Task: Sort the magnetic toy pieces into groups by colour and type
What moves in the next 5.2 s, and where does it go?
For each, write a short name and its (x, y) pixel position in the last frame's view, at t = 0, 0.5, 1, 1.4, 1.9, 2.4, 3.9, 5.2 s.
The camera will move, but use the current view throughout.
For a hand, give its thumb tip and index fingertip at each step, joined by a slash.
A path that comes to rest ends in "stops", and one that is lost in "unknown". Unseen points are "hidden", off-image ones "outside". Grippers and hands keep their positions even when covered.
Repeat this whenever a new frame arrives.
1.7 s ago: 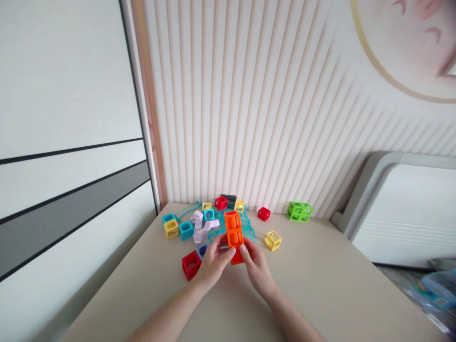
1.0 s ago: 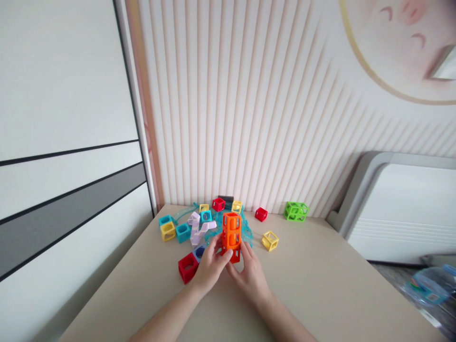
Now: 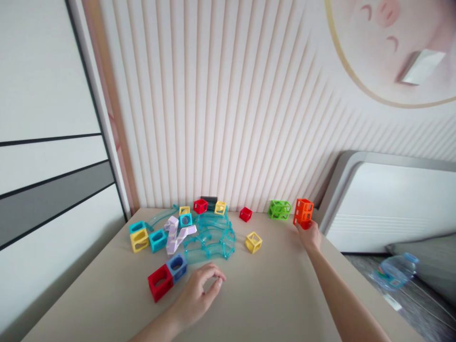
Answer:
yellow magnetic cube: (254, 242) (254, 242) (254, 242) (254, 242) (246, 242) (251, 242) (244, 243) (244, 242)
teal magnetic cube: (157, 240) (157, 240) (157, 240) (157, 240) (157, 240) (157, 240) (157, 240) (155, 255)
left hand: (222, 278)/(224, 284) (223, 278)/(224, 284) (222, 278)/(225, 285) (224, 283)/(226, 291) (224, 292)/(228, 300) (178, 252)/(186, 249) (126, 252)/(145, 232) (139, 253)/(157, 236)
right hand: (296, 220)/(303, 221) (291, 217)/(301, 218) (288, 217)/(299, 217) (287, 224)/(291, 224) (242, 238)/(246, 230) (249, 247)/(250, 234) (242, 247)/(244, 234) (242, 247)/(243, 235)

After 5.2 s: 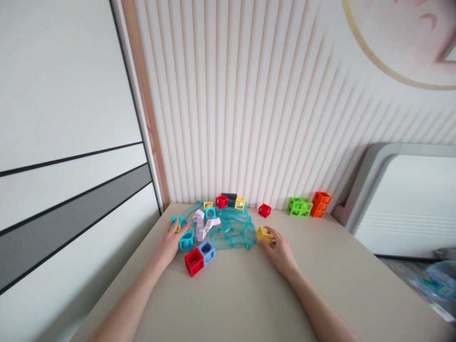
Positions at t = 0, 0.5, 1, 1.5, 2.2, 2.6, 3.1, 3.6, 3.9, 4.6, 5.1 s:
yellow magnetic cube: (177, 227) (178, 231) (171, 229) (174, 229) (177, 229) (172, 232) (174, 230) (174, 227) (174, 226) (171, 234) (169, 239)
left hand: (175, 239)/(187, 226) (173, 235)/(182, 221) (166, 231)/(174, 223) (169, 234)/(178, 227) (170, 234)/(179, 228) (167, 238)/(176, 231) (168, 238)/(178, 227) (170, 238)/(182, 235) (172, 235)/(183, 235) (170, 238)/(184, 227) (166, 233)/(172, 223)

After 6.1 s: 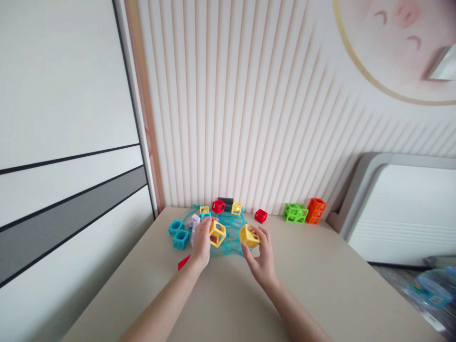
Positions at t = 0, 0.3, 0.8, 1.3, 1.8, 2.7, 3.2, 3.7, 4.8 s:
yellow magnetic cube: (249, 237) (248, 245) (248, 247) (251, 242) (258, 238) (245, 241) (245, 239) (244, 241) (242, 248)
yellow magnetic cube: (217, 234) (225, 240) (230, 242) (233, 245) (237, 252) (233, 253) (236, 254) (237, 253) (249, 266)
left hand: (212, 217)/(216, 221) (223, 229)/(223, 230) (229, 238)/(227, 234) (233, 241)/(228, 235) (236, 245)/(233, 238) (233, 244)/(231, 236) (238, 250)/(238, 238) (236, 251)/(236, 233) (241, 264)/(243, 268)
right hand: (245, 244)/(250, 229) (243, 251)/(247, 238) (241, 252)/(245, 238) (246, 245)/(252, 238) (252, 241)/(260, 237) (245, 250)/(247, 235) (247, 247)/(249, 227) (247, 248)/(246, 227) (249, 242)/(241, 239)

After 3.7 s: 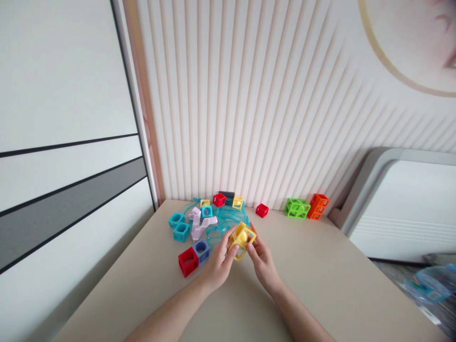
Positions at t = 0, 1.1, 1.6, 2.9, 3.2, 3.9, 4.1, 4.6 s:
yellow magnetic cube: (246, 235) (243, 242) (242, 247) (243, 249) (240, 252) (237, 255) (235, 258) (232, 262)
yellow magnetic cube: (238, 247) (250, 260) (254, 265) (251, 267) (249, 270) (246, 271) stops
yellow magnetic cube: (205, 203) (205, 203) (205, 203) (205, 203) (206, 203) (206, 200) (206, 198) (207, 192)
left hand: (237, 245)/(237, 227) (242, 258)/(244, 262) (249, 261)/(250, 271) unknown
right hand: (249, 242)/(248, 221) (251, 236)/(242, 233) (250, 240)/(237, 240) (249, 253)/(246, 236) (244, 258)/(242, 238) (240, 262)/(237, 241) (238, 268)/(235, 245) (236, 272)/(232, 249)

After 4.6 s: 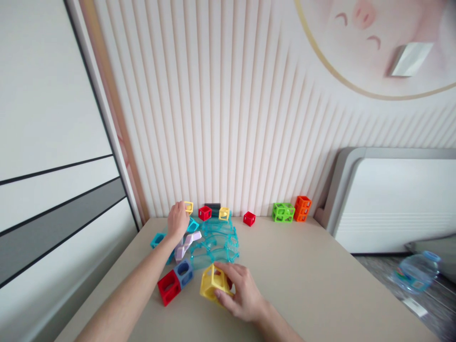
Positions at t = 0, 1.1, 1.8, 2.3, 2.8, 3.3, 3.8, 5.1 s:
yellow magnetic cube: (212, 282) (212, 286) (211, 285) (211, 286) (210, 287) (210, 288) (210, 288) (223, 261)
yellow magnetic cube: (224, 292) (223, 295) (222, 295) (222, 295) (221, 297) (222, 297) (222, 297) (230, 282)
yellow magnetic cube: (188, 207) (187, 205) (188, 205) (188, 206) (192, 211) (191, 208) (186, 205) (199, 229)
teal magnetic cube: (192, 225) (191, 219) (194, 211) (194, 212) (194, 221) (191, 227) stops
left hand: (183, 211)/(187, 209) (180, 207)/(185, 204) (183, 205)/(184, 196) (184, 208)/(187, 203) (188, 210)/(192, 207) (186, 210)/(190, 203) (184, 207)/(183, 202) (198, 229)/(195, 216)
right hand: (215, 293)/(213, 267) (213, 295)/(211, 270) (213, 296)/(210, 271) (212, 294)/(209, 271) (212, 297)/(208, 272) (212, 298)/(208, 272) (211, 299)/(208, 273) (228, 264)/(227, 248)

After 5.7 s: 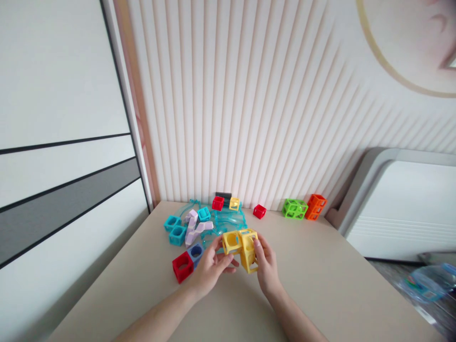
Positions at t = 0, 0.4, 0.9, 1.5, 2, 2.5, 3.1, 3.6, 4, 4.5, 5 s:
yellow magnetic cube: (248, 241) (245, 243) (243, 244) (244, 243) (239, 246) (244, 244) (241, 245) (242, 244) (238, 250) (239, 251) (239, 253)
yellow magnetic cube: (251, 261) (248, 264) (248, 263) (249, 263) (246, 266) (248, 264) (245, 265) (245, 265) (241, 269) (241, 268) hidden
yellow magnetic cube: (232, 242) (230, 246) (223, 244) (224, 253) (225, 254) (229, 247) (226, 248) (227, 249) (221, 253) stops
left hand: (234, 254)/(231, 237) (230, 249)/(233, 247) (219, 240)/(225, 248) (219, 242)/(228, 243) (221, 241)/(225, 241) (228, 249)/(228, 238) (232, 252)/(233, 247) (234, 257)/(232, 244) (233, 260)/(230, 246) (235, 264)/(227, 251) (234, 269)/(225, 246)
right hand: (254, 239)/(247, 233) (250, 240)/(244, 233) (250, 239)/(242, 234) (251, 239)/(243, 236) (245, 241)/(239, 238) (249, 239)/(242, 236) (245, 243)/(240, 234) (247, 242)/(241, 234) (241, 258)/(242, 238) (242, 263)/(243, 242) (240, 266)/(242, 243)

